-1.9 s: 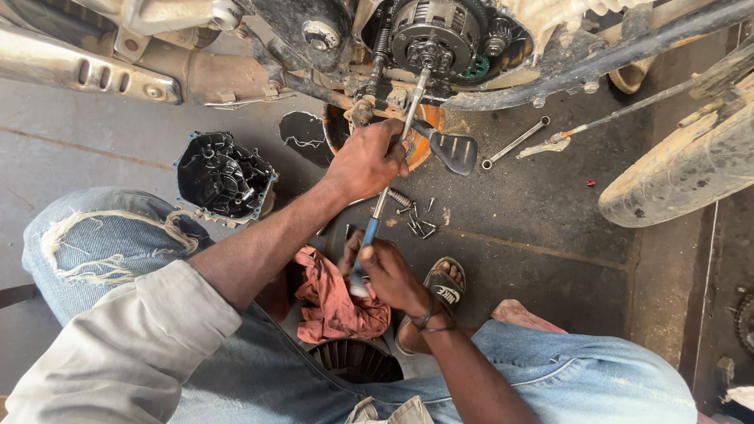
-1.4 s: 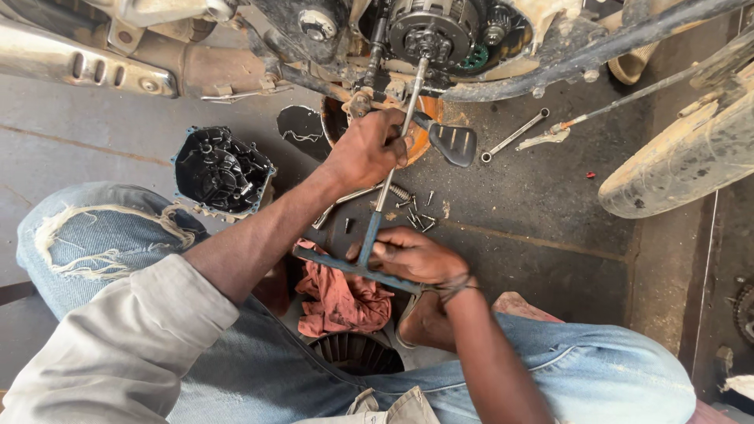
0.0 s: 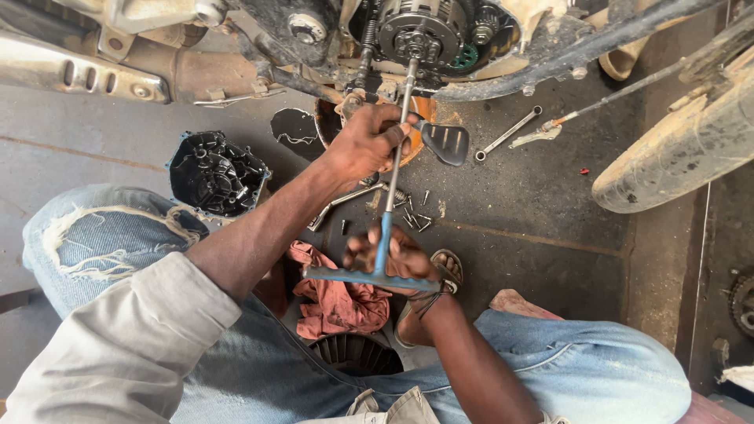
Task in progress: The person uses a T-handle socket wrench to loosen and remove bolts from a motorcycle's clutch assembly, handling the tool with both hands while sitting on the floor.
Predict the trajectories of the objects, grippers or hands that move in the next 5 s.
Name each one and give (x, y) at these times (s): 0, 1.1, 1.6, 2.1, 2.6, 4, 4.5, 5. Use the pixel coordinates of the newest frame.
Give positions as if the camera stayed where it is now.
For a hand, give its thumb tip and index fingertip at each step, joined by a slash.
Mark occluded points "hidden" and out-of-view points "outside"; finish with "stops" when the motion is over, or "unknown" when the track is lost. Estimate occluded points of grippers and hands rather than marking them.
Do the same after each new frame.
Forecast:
T-handle socket wrench with blue grip: (392, 188) (385, 186) (387, 190) (382, 190) (380, 180) (384, 171) (383, 168) (371, 172)
left hand: (407, 130)/(417, 126) (399, 131)/(405, 124) (406, 128)/(407, 132) (399, 138)/(401, 141) (393, 135)/(390, 135) (456, 317)/(417, 311) (434, 292)/(391, 287) (289, 210)/(302, 211)
right hand: (391, 246)/(369, 242) (369, 237)/(347, 255) (361, 257)/(350, 251) (357, 260)/(354, 261) (362, 228)/(360, 250) (367, 238)/(353, 257) (369, 243)/(355, 258) (346, 248)/(347, 264)

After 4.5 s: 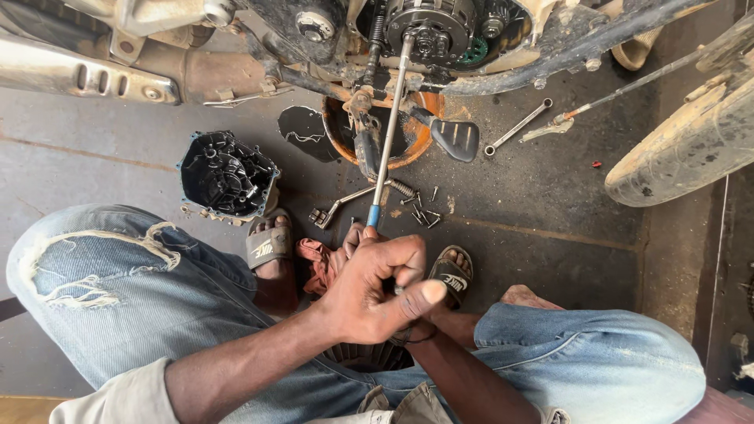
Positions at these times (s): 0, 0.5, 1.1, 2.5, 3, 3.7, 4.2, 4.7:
T-handle socket wrench with blue grip: (384, 165) (372, 169) (367, 171) (394, 184) (407, 181) (377, 180) (383, 175) (396, 183)
left hand: (438, 293)/(394, 287) (290, 210)/(303, 210) (366, 259)/(365, 244) (401, 134)/(405, 134) (416, 134)/(417, 125) (389, 126)/(384, 108) (391, 130)/(393, 100) (397, 130)/(400, 105)
right hand: (372, 242)/(358, 256) (348, 247)/(350, 263) (365, 229)/(344, 220) (375, 246)/(369, 237) (395, 235)/(378, 226) (366, 235)/(347, 224) (366, 236)/(353, 225) (397, 226)/(375, 208)

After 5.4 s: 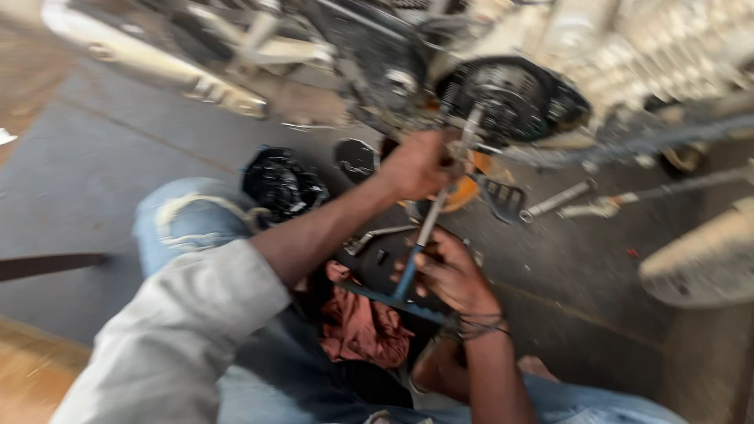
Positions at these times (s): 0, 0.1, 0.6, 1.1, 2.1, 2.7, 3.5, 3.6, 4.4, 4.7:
T-handle socket wrench with blue grip: (434, 212) (439, 210) (432, 210) (440, 223) (458, 219) (458, 206) (459, 215) (460, 215) (451, 219) (449, 219)
left hand: (457, 172)/(459, 139) (461, 171)/(463, 140) (459, 173)/(451, 157) (457, 191)/(468, 155) (473, 181)/(477, 158) (505, 269)/(506, 234) (460, 299)/(489, 264) (463, 312)/(487, 264) (438, 314)/(486, 251) (421, 316)/(485, 264)
right hand: (416, 255)/(412, 241) (414, 256)/(412, 243) (408, 261)/(406, 234) (421, 247)/(408, 236) (465, 239)/(425, 225) (441, 279)/(407, 284) (435, 295)/(425, 286) (435, 295)/(427, 284) (419, 300)/(422, 277) (399, 296)/(416, 271)

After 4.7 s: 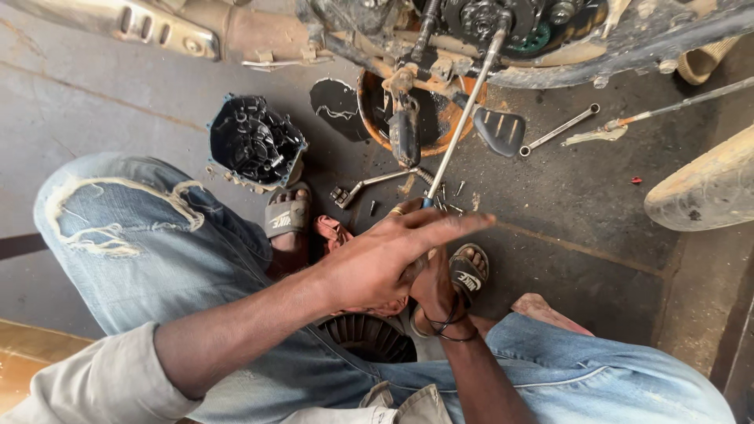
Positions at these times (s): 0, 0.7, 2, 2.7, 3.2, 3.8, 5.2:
left hand: (418, 272)/(491, 212) (403, 204)/(411, 178) (453, 152)/(446, 137) (470, 143)/(460, 117) (466, 143)/(466, 99) (462, 123)/(472, 80) (471, 132)/(471, 81)
right hand: (393, 248)/(410, 220) (420, 242)/(415, 229) (441, 227)/(419, 210) (418, 224)/(408, 217) (416, 219)/(401, 210) (440, 231)/(414, 211) (421, 219)/(417, 180)

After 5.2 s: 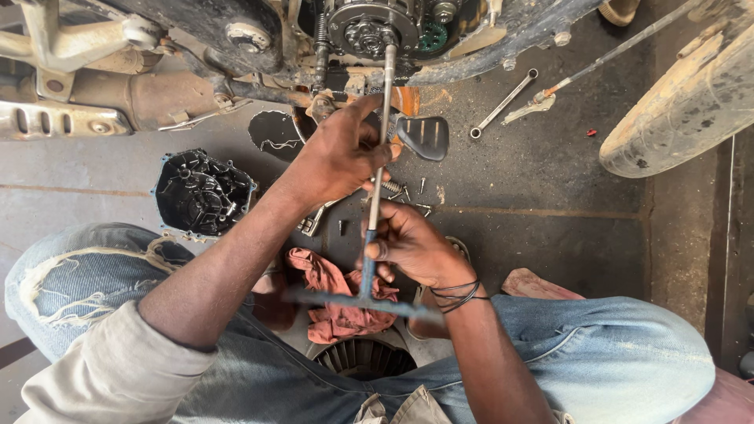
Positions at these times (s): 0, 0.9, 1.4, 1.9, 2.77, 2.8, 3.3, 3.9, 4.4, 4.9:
T-handle socket wrench with blue grip: (378, 183) (350, 195) (354, 186) (354, 186) (361, 179) (360, 179) (364, 177) (366, 184) (356, 186) (362, 185)
left hand: (388, 151)/(379, 100) (351, 152)/(347, 90) (360, 142)/(348, 86) (374, 159)/(357, 140) (344, 242)/(343, 193) (342, 241)/(341, 193) (322, 234)/(321, 200) (309, 218)/(328, 215) (290, 192)/(280, 180) (380, 292)/(399, 263)
right hand: (366, 244)/(356, 205) (340, 236)/(337, 234) (351, 240)/(320, 231) (342, 247)/(331, 259) (343, 241)/(339, 230) (342, 241)/(338, 228) (341, 255)/(364, 248) (354, 251)/(347, 252) (349, 252)/(342, 247) (359, 261)/(344, 246)

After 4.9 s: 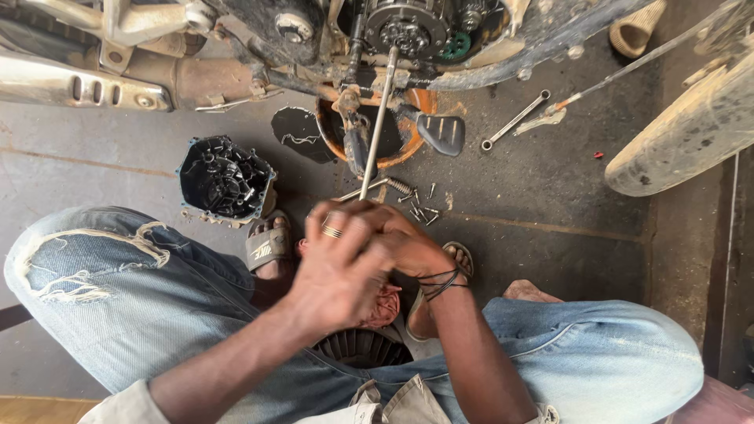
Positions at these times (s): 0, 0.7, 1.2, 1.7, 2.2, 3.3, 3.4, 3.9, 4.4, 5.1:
T-handle socket wrench with blue grip: (369, 171) (376, 175) (370, 171) (371, 169) (371, 170) (372, 165) (371, 164) (372, 170) (382, 172) (380, 160)
small round metal bearing: hidden hidden hidden (388, 222) (377, 218) (370, 219) (370, 220) hidden hidden hidden
left hand: (378, 272)/(399, 244) (345, 245)/(344, 243) (309, 175)/(323, 177) (334, 204)/(335, 190) (356, 219)/(348, 191) (366, 243)/(379, 215) (364, 240)/(375, 213) (339, 180)/(332, 177) (257, 179)/(234, 163) (357, 279)/(360, 265)
right hand: (360, 244)/(347, 230) (366, 228)/(352, 222) (357, 227)/(346, 225) (359, 225)/(352, 218) (362, 228)/(351, 211) (356, 228)/(349, 209) (352, 228)/(346, 209) (350, 227)/(351, 223) (359, 224)/(360, 221) (361, 222)/(355, 213)

